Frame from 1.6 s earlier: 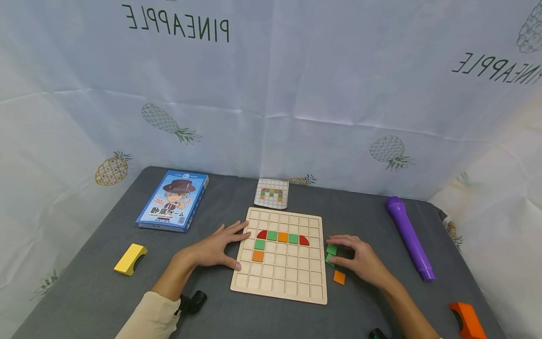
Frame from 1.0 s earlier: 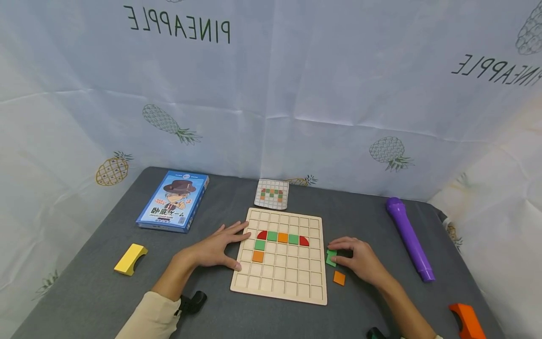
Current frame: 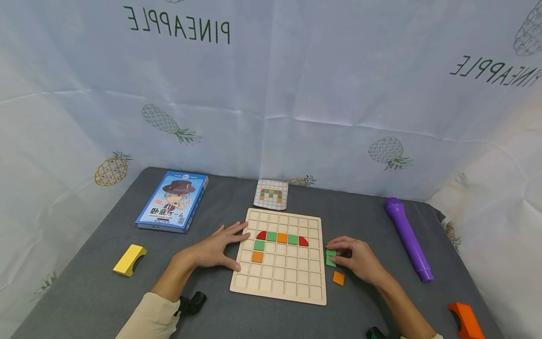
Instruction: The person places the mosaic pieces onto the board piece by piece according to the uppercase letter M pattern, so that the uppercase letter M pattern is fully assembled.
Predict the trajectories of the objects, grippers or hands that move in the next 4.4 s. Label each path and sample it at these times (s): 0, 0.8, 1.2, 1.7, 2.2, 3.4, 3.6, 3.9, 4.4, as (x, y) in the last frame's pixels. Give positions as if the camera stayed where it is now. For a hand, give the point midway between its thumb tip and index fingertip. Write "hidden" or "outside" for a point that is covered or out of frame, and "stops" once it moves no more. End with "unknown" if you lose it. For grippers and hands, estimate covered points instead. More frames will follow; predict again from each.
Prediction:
green square mosaic tile: (331, 252) (331, 250) (323, 246) (307, 244) (291, 246) (281, 249) stops
right hand: (329, 257) (329, 256) (322, 249) (307, 250) (289, 251) (281, 255) stops

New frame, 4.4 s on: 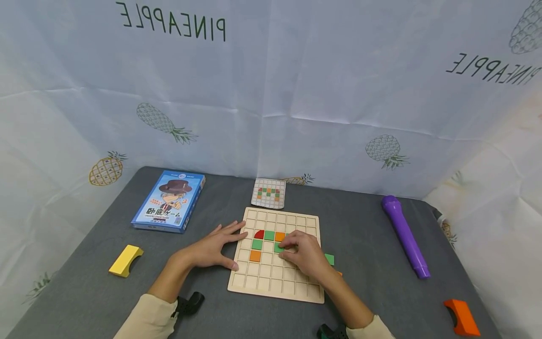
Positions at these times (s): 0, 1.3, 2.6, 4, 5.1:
right hand: (278, 255) (290, 253) (329, 265) stops

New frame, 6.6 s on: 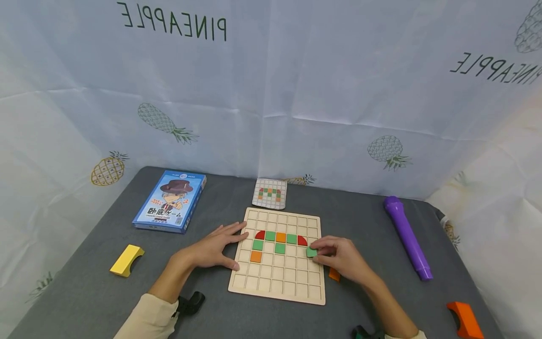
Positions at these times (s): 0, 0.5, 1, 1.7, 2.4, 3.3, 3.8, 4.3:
right hand: (311, 257) (305, 258) (303, 258) (302, 258) (303, 259) (309, 258) (320, 262) (330, 265)

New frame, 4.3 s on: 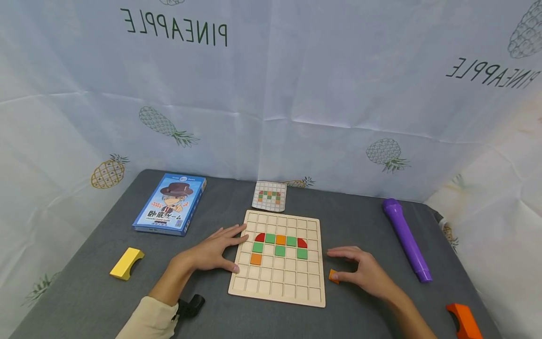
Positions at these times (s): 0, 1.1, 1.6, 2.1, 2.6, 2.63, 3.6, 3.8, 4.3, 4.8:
orange square mosaic tile: (334, 276) (334, 276) (335, 275) (337, 267) (330, 261) (328, 261) (305, 263) stops
right hand: (330, 267) (332, 281) (333, 280) (335, 271) (328, 265) (327, 265) (304, 270) stops

